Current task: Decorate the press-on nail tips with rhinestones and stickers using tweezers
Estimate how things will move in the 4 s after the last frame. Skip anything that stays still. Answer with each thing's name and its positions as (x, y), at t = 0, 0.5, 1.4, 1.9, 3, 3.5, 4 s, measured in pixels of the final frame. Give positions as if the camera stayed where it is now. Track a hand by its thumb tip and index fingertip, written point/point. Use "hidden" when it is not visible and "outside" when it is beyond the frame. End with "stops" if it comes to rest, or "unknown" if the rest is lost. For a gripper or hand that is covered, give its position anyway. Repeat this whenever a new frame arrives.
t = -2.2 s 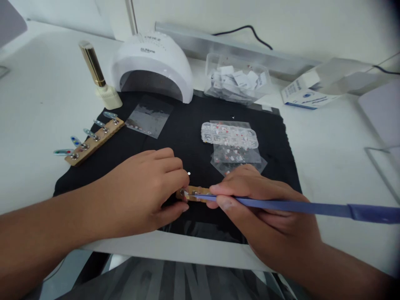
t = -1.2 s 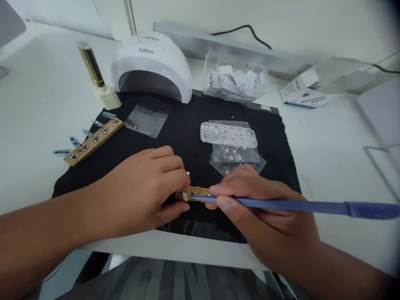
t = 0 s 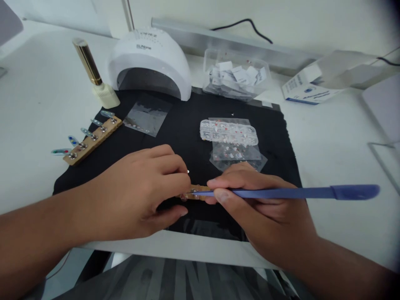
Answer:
blue tweezers: (284, 193) (283, 193) (303, 181) (327, 174) (334, 152) (351, 147) (333, 138)
left hand: (183, 201)/(182, 198) (186, 197)/(186, 200) (186, 196)/(190, 200) (186, 198)/(189, 201) (179, 191)/(188, 186) (180, 192)/(178, 187) (171, 160)/(177, 143)
right hand: (215, 186)/(207, 189) (216, 187)/(207, 188) (231, 177)/(229, 181) (273, 161)/(272, 164) (291, 135)/(290, 143) (315, 126)/(300, 137) (295, 121)/(288, 130)

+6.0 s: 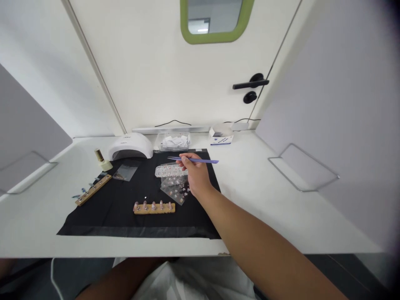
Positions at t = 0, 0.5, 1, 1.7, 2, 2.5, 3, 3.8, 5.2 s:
blue tweezers: (194, 160) (197, 160) (197, 161) (199, 159) (200, 159) (198, 158) (182, 163) (180, 170) (182, 174)
clear cartoon sticker sheet: (172, 174) (172, 174) (172, 174) (172, 174) (173, 168) (159, 170) (156, 162) (158, 170) (161, 172)
right hand: (182, 156)/(180, 156) (185, 154)/(183, 154) (186, 155)/(184, 155) (186, 154)/(185, 154) (187, 154)/(187, 154) (191, 153)/(189, 153) (178, 161)/(176, 162) (171, 175)/(165, 172) (172, 179)/(163, 173)

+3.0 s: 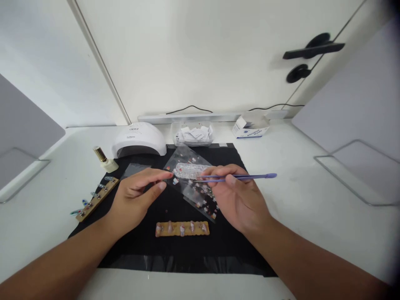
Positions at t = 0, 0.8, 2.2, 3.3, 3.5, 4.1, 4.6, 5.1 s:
blue tweezers: (234, 178) (233, 191) (242, 200) (244, 208) (246, 208) (241, 212) (230, 205) (232, 199)
clear cartoon sticker sheet: (186, 172) (189, 183) (192, 186) (192, 197) (190, 197) (187, 209) (188, 228) (189, 210)
left hand: (164, 183)/(171, 176) (174, 204)/(180, 192) (175, 202)/(179, 187) (174, 202)/(177, 181) (175, 203)/(176, 179) (177, 205)/(180, 191) (178, 217)/(182, 207) (177, 213)/(181, 198)
right hand: (225, 173)/(221, 174) (213, 194)/(206, 191) (216, 201)/(205, 195) (215, 209)/(201, 203) (215, 211)/(201, 205) (211, 221)/(197, 219) (212, 220)/(199, 222) (211, 205)/(201, 202)

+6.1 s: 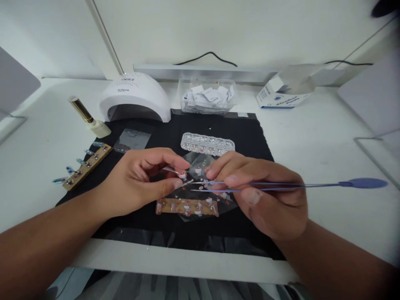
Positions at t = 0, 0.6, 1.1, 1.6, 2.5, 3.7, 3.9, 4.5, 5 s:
blue tweezers: (288, 187) (277, 183) (287, 156) (309, 147) (294, 206) (307, 207) (302, 218) (289, 207) (300, 177)
clear cartoon sticker sheet: (201, 187) (199, 189) (204, 163) (219, 151) (205, 195) (193, 191) (196, 194) (192, 190) (201, 156)
left hand: (182, 183)/(191, 172) (184, 181)/(192, 166) (158, 142)/(159, 121) (131, 124)/(136, 118) (180, 186)/(192, 176) (174, 182)/(183, 173) (176, 183)/(188, 172) (182, 185)/(195, 171) (176, 168)/(179, 143)
right hand: (242, 193)/(227, 184) (238, 188)/(226, 181) (263, 151)/(249, 152) (276, 131)/(274, 135) (242, 206)/(228, 199) (247, 204)/(234, 189) (230, 214)/(220, 201) (234, 199)/(221, 193) (256, 161)/(254, 156)

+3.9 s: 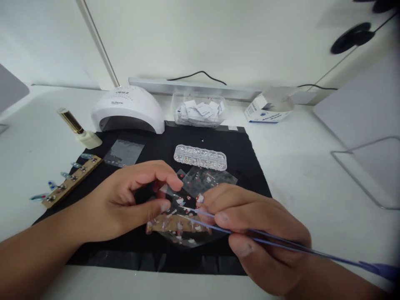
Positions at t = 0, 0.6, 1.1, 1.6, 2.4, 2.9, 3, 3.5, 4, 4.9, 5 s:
blue tweezers: (291, 245) (278, 234) (287, 200) (288, 185) (279, 175) (277, 160) (274, 154) (258, 154) (253, 154) (270, 157) (271, 157)
clear cartoon sticker sheet: (188, 214) (184, 210) (193, 174) (197, 164) (207, 179) (213, 177) (213, 176) (210, 180) (209, 179) (207, 158) (205, 157)
left hand: (168, 200)/(180, 189) (174, 202)/(187, 188) (168, 184)/(172, 159) (164, 173)/(164, 152) (164, 171)/(165, 151) (168, 180)/(172, 172) (170, 182)/(173, 177) (180, 183)/(185, 170) (182, 183)/(185, 169) (175, 178)/(179, 152) (174, 181)/(179, 149)
right hand: (222, 236)/(211, 227) (226, 220)/(212, 219) (245, 180)/(244, 177) (235, 160)/(234, 160) (234, 156)/(233, 158) (245, 145)/(242, 146) (244, 143)/(241, 143) (231, 144)/(228, 148) (229, 146)/(225, 149) (248, 145)/(246, 148) (250, 145)/(248, 149)

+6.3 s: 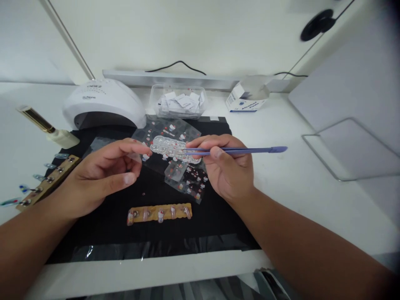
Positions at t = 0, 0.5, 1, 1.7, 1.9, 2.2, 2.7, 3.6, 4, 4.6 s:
blue tweezers: (233, 152) (234, 152) (235, 152) (231, 164) (235, 171) (238, 181) (232, 195) (231, 198) (225, 199) (218, 198)
clear cartoon sticker sheet: (168, 148) (166, 147) (165, 149) (163, 149) (164, 148) (165, 150) (159, 153) (153, 159) (156, 161) (155, 167)
left hand: (138, 172)/(150, 150) (142, 174)/(153, 153) (141, 173)/(153, 154) (141, 174)/(151, 155) (141, 174)/(149, 152) (144, 178)/(151, 154) (148, 179)/(148, 158) (152, 183)/(154, 166) (153, 183)/(156, 169) (152, 182)/(159, 176)
right hand: (209, 144)/(205, 147) (210, 148)/(206, 147) (210, 149)/(205, 148) (205, 164)/(197, 161) (202, 167)/(193, 163) (198, 178)/(188, 170) (189, 190)/(176, 179) (195, 196)/(178, 181) (196, 200)/(179, 184) (191, 196)/(171, 189)

